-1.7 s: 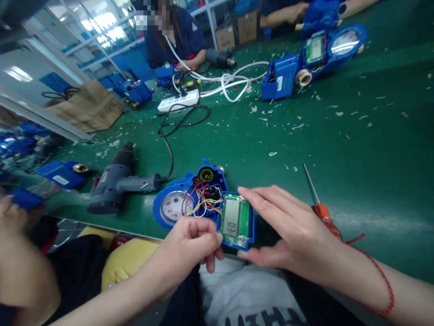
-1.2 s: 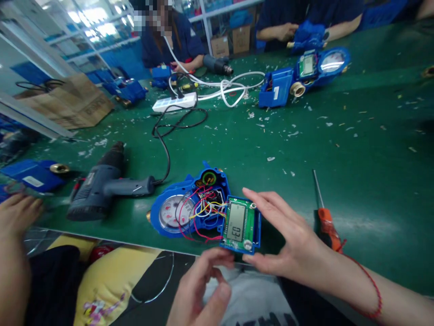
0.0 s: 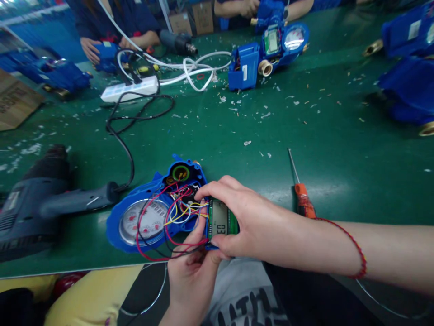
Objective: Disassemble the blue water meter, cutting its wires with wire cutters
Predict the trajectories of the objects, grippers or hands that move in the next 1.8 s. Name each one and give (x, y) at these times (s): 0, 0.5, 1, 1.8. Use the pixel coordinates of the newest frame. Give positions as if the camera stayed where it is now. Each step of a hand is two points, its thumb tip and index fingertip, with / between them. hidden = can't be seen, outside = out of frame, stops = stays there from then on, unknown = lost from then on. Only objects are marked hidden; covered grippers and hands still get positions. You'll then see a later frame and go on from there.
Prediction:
left hand: (228, 237)/(209, 211) (232, 237)/(211, 210) (231, 240)/(207, 209) (251, 242)/(207, 195)
right hand: (219, 234)/(195, 201) (218, 235)/(197, 202) (213, 233)/(191, 196) (278, 191)/(279, 170)

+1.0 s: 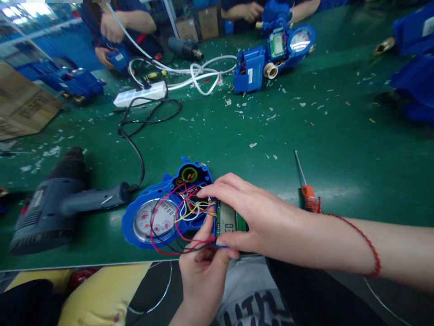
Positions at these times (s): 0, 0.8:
left hand: (238, 240)/(214, 209) (258, 242)/(214, 195)
right hand: (221, 233)/(199, 197) (285, 192)/(286, 172)

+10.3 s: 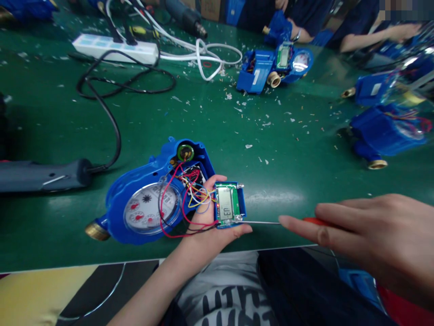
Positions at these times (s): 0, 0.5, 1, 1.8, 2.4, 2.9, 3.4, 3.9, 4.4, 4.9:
orange-handled screwdriver: (311, 223) (301, 217) (289, 214) (298, 216) (299, 216) (300, 216) (290, 214) (283, 192) (277, 182) (280, 185)
left hand: (254, 227)/(226, 182) (255, 228)/(226, 182) (255, 227)/(225, 181) (256, 224)/(225, 180) (253, 222)/(224, 181) (256, 226)/(224, 181) (255, 225)/(225, 179) (256, 224)/(226, 181) (258, 228)/(224, 179) (258, 235)/(222, 180)
right hand: (331, 230)/(283, 217) (307, 223)/(273, 217) (292, 220)/(267, 216) (313, 220)/(277, 215) unknown

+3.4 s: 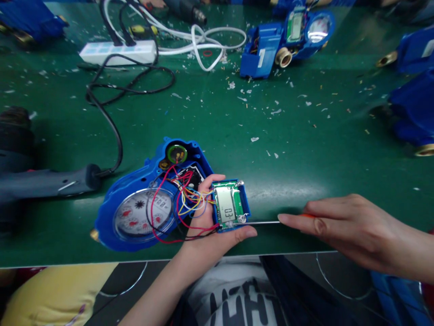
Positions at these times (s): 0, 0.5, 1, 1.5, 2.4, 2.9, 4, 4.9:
orange-handled screwdriver: (304, 218) (295, 191) (290, 179) (291, 183) stops
left hand: (261, 230)/(225, 179) (261, 229)/(226, 181) (263, 235)/(224, 179) (262, 244)/(222, 180) (260, 243)/(224, 179) (263, 244)/(226, 179) (251, 243)/(211, 173) (202, 244)/(214, 239)
right hand: (314, 231)/(278, 215) (301, 204)/(283, 182) (292, 188)/(280, 172) (251, 230)/(242, 191) (249, 224)/(240, 194) (248, 223)/(239, 192) (246, 221)/(238, 180) (246, 224)/(243, 186)

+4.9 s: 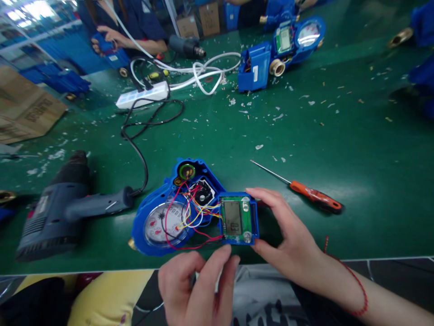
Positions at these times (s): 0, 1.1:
blue water meter body: (176, 213) (171, 224)
LCD circuit board module in blue casing: (238, 219) (229, 197)
left hand: (216, 250)/(225, 244) (152, 210)/(166, 193)
right hand: (257, 231)/(247, 193) (243, 221)/(220, 165)

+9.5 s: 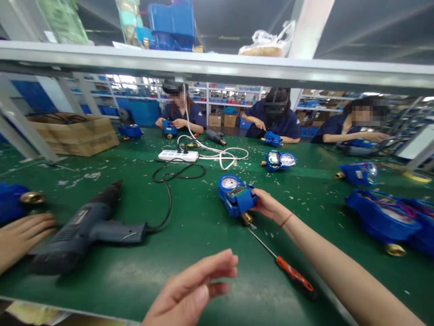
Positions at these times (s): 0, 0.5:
blue water meter body: (235, 197) (215, 222)
LCD circuit board module in blue casing: (241, 196) (229, 213)
right hand: (244, 191)/(241, 194) (226, 200)/(221, 207)

